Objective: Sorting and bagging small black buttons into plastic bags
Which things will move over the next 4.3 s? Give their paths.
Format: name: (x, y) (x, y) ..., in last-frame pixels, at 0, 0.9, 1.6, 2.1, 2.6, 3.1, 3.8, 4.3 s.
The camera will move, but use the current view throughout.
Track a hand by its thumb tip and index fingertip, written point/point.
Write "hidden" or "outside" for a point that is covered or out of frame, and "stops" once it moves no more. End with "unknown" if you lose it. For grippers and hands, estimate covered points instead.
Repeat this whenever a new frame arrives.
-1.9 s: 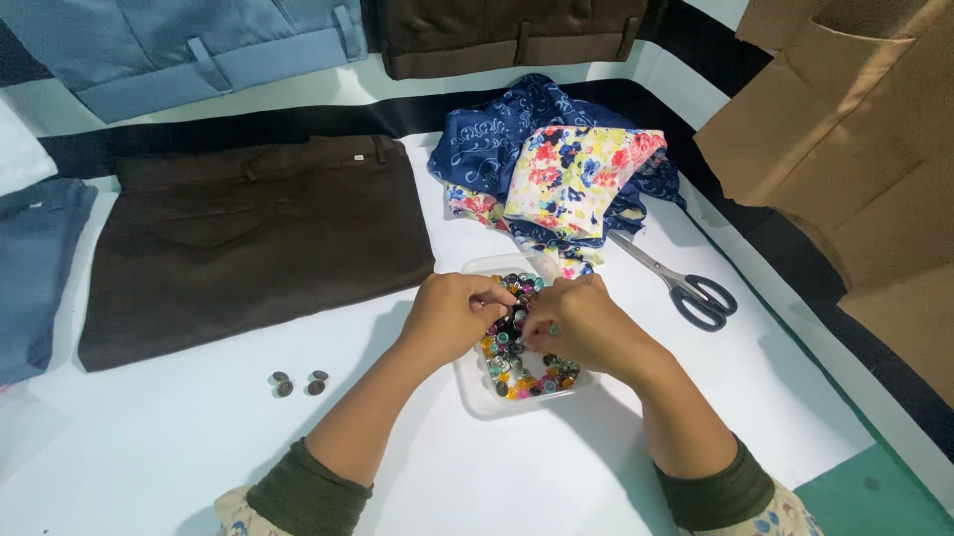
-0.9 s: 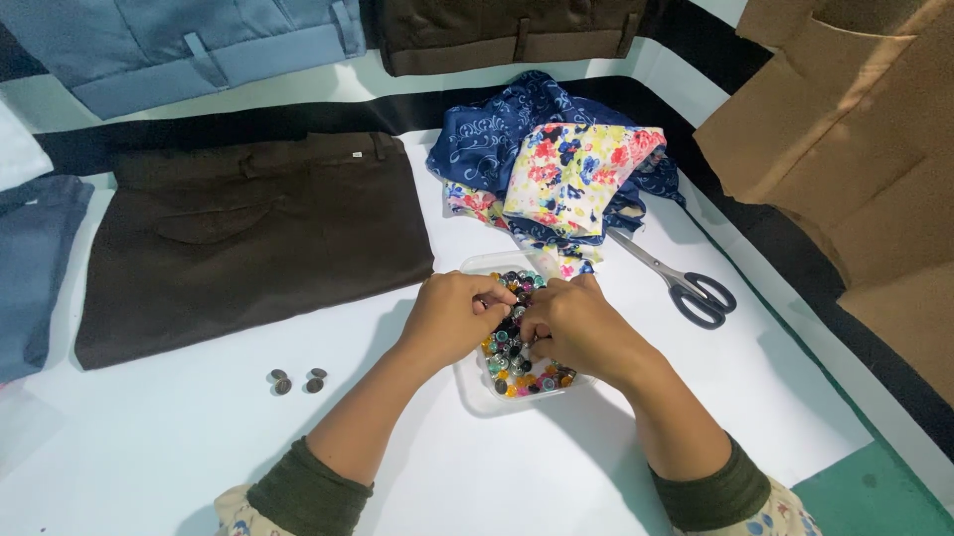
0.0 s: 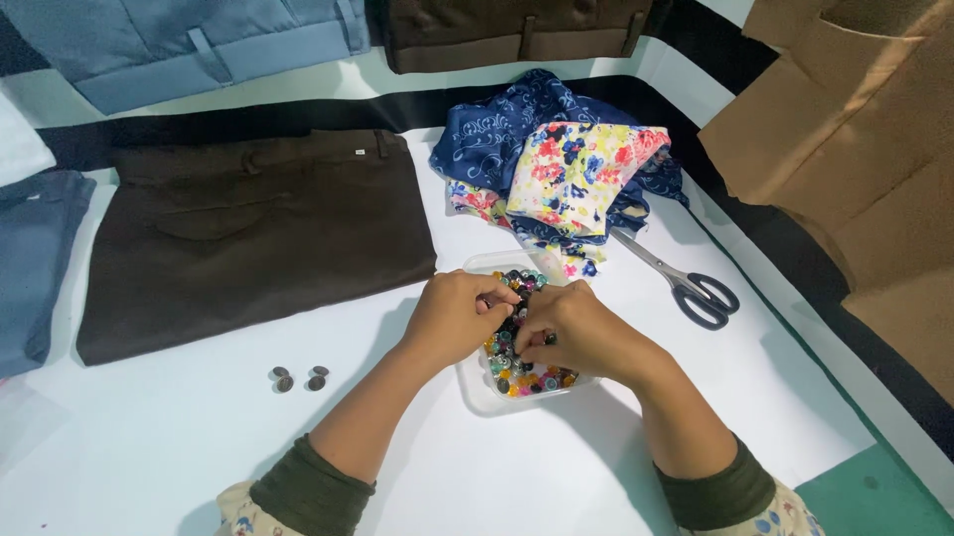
left hand: (498, 314)/(509, 306) (500, 312)/(510, 303) (499, 315)/(511, 307) (507, 329)/(520, 322) (489, 334)/(499, 321) (488, 335)/(496, 325) (463, 351)/(470, 342) (271, 405)/(275, 398)
right hand: (525, 363)/(523, 358) (517, 326)/(511, 323) (518, 355)/(511, 347) (533, 366)/(523, 355) (524, 332)/(514, 324) (501, 395)/(497, 376) (508, 334)/(493, 321) (341, 395)/(328, 387)

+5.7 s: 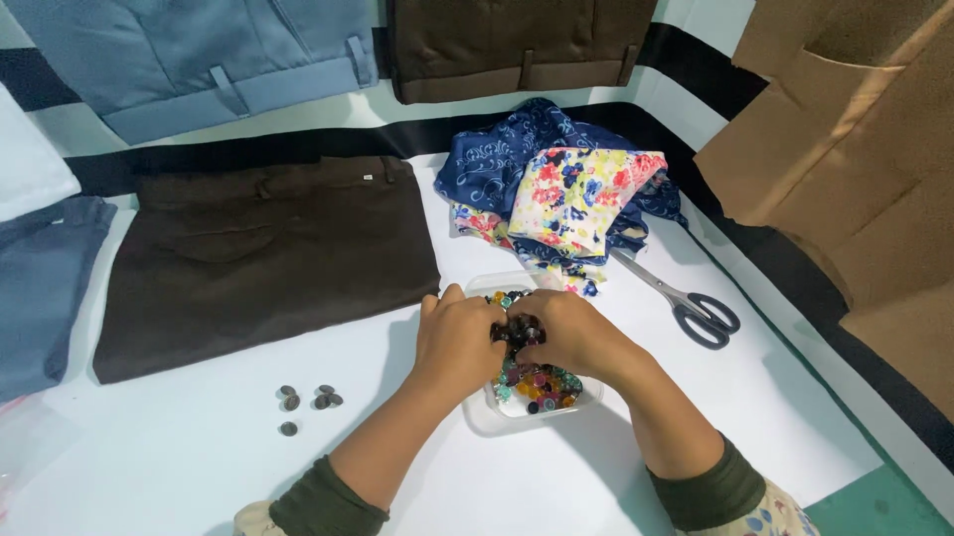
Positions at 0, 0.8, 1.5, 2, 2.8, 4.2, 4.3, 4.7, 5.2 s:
small dark button: (291, 402) (291, 402) (291, 402) (291, 402) (291, 402) (291, 402) (291, 402) (280, 412) (284, 423)
small dark button: (320, 402) (320, 402) (320, 402) (320, 402) (320, 402) (320, 402) (317, 409) (320, 439) (320, 439)
small dark button: hidden hidden (478, 325) (407, 362) (266, 436) (283, 442) stops
small dark button: hidden hidden hidden (510, 319) (341, 416) (291, 452) stops
left hand: (497, 343)/(499, 326) (494, 333)/(506, 319) (498, 333)/(504, 319) (492, 333)/(501, 318) (284, 440)/(298, 419) (275, 442)/(285, 423) (276, 444)/(289, 423) (261, 433)/(274, 409) (269, 429)/(276, 399)
right hand: (515, 361)/(506, 313) (533, 341)/(505, 312) (526, 341)/(507, 319) (515, 320)/(508, 296) (351, 412)/(336, 409) (351, 417)/(331, 401) (350, 412)/(321, 398) (345, 416)/(319, 404) (337, 406)/(318, 394)

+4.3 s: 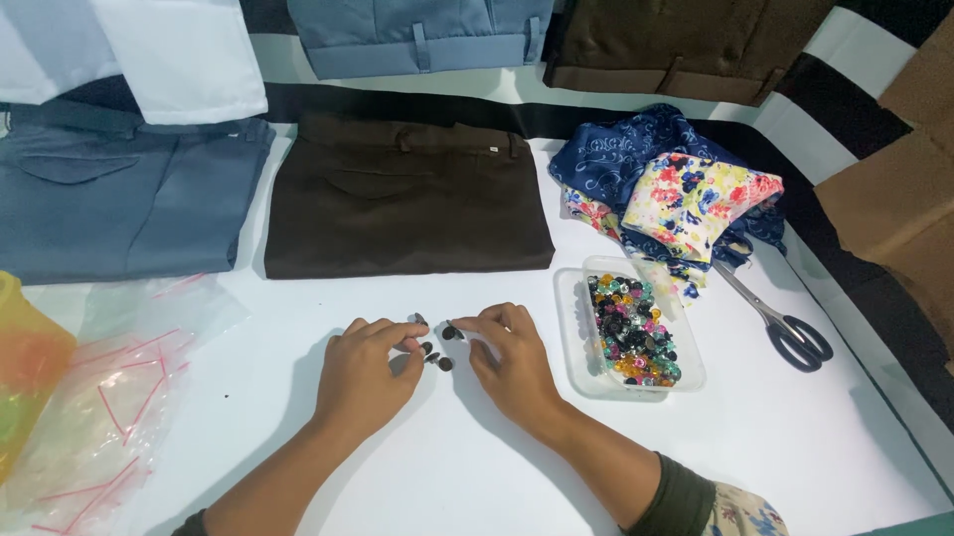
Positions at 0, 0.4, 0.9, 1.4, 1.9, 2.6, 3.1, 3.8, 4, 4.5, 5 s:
small clear zip bag: hidden hidden hidden hidden (102, 479) (90, 435) (316, 292) (379, 308) (380, 315) stops
small dark button: (447, 325) (447, 319) (450, 325) (450, 325) (450, 325) (450, 325) (450, 325) (450, 325) (450, 325) (450, 325) (435, 307)
small dark button: (449, 333) (461, 356) stops
left hand: (414, 353)/(423, 340) (405, 341)/(416, 325) (409, 340)/(416, 317) (306, 311)/(307, 275) (128, 501)/(106, 453) (66, 457)/(67, 442) (302, 306)/(296, 309) (393, 328)/(373, 281) (391, 325)/(382, 283) (393, 322)/(376, 287) (399, 326)/(379, 287)
right hand: (478, 342)/(456, 324) (473, 344)/(454, 329) (467, 335)/(453, 320) (394, 324)/(367, 307) (127, 462)/(65, 472) (117, 415)/(114, 412) (334, 288)/(336, 278) (396, 312)/(385, 308) (389, 318)/(384, 298) (442, 314)/(435, 307) (443, 304)/(435, 297)

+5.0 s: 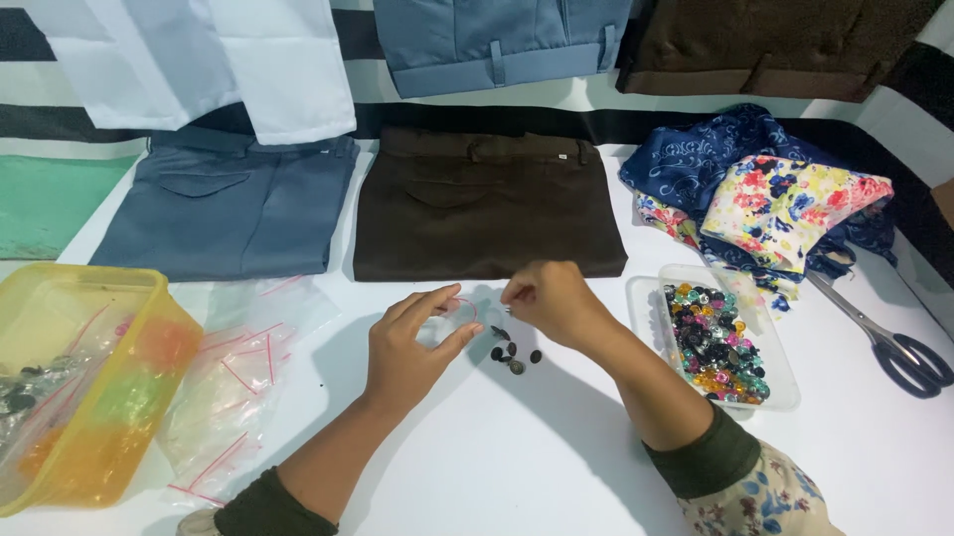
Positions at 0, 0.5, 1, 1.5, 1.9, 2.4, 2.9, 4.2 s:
small dark button: (495, 329) (495, 329) (475, 285) hidden hidden hidden hidden hidden
small dark button: (504, 335) (504, 335) (504, 335) (493, 311) (484, 290) hidden hidden hidden
small dark button: (498, 353) (498, 353) (498, 353) (498, 353) (498, 353) (498, 353) (498, 353) (495, 313)
right hand: (517, 306)/(509, 299) (496, 311)/(489, 300) (477, 293)/(470, 277) (501, 332)/(493, 325) (489, 293)/(483, 283) (507, 328)/(497, 323) (505, 305)/(499, 298) (508, 314)/(504, 311)

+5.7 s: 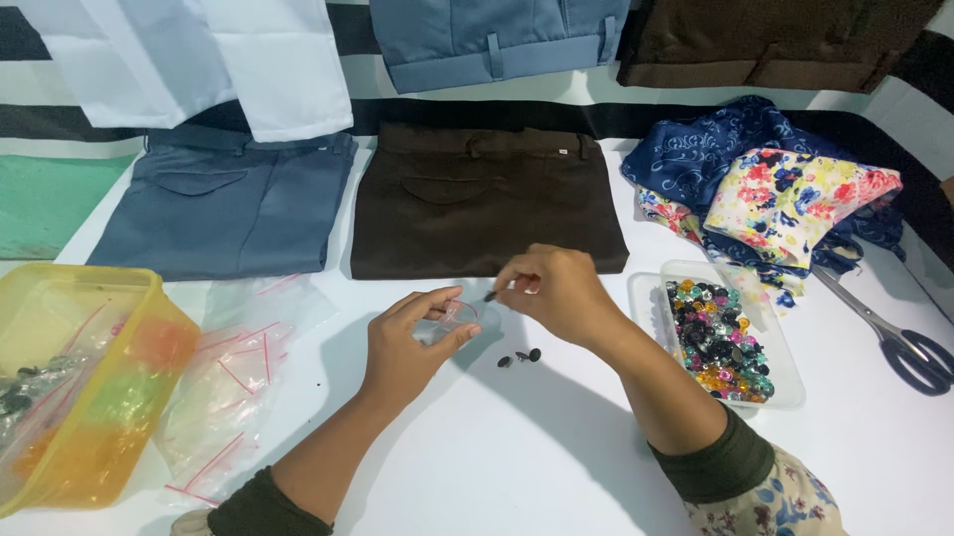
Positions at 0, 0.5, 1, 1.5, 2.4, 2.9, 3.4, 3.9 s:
small dark button: (534, 354) (534, 354) (534, 354) (534, 354) (534, 354) (534, 354) (532, 359) (484, 290)
small dark button: (522, 356) (522, 356) (522, 356) (522, 356) (493, 309) hidden hidden hidden
small dark button: (504, 362) (504, 363) (509, 313) hidden hidden hidden hidden hidden
right hand: (506, 295)/(501, 287) (514, 366)/(501, 352) (516, 316)/(518, 315) (517, 326)/(513, 322) (504, 303)/(503, 301) (509, 302)/(508, 293) (544, 361)/(537, 351) (491, 300)/(492, 291)

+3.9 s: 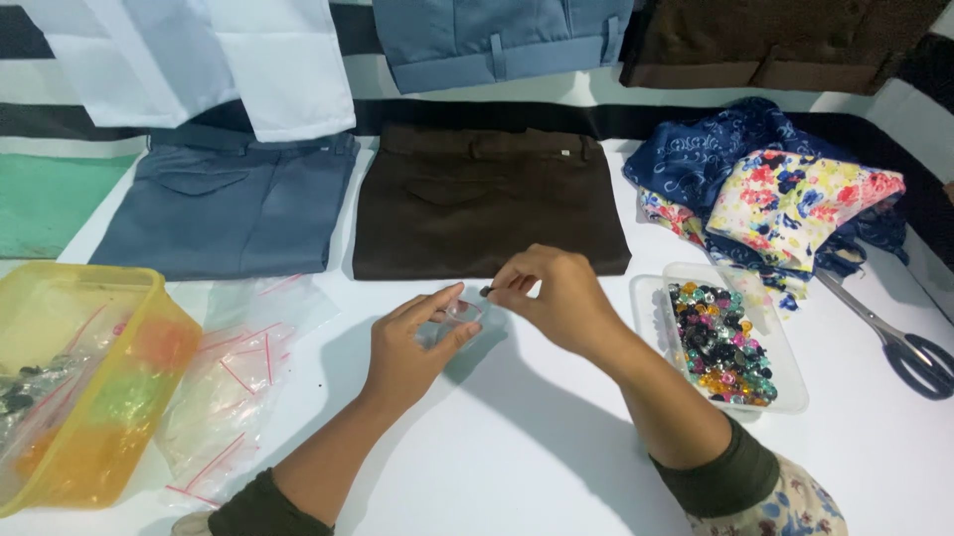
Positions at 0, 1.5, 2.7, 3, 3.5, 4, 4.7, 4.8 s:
small clear zip bag: (461, 314) (240, 396) (7, 335) (59, 372) hidden hidden hidden hidden
left hand: (478, 326)/(462, 284) (252, 426)/(234, 403) outside (3, 397)/(4, 396) (39, 376)/(47, 376) (275, 284)/(307, 270) (696, 348)/(697, 322) (696, 333)/(698, 325)
right hand: (493, 300)/(494, 291) (281, 359)/(266, 329) (67, 342)/(69, 361) (114, 363)/(122, 377) (116, 300)/(90, 327) (593, 285)/(567, 280) (718, 331)/(709, 308) (723, 354)/(713, 310)

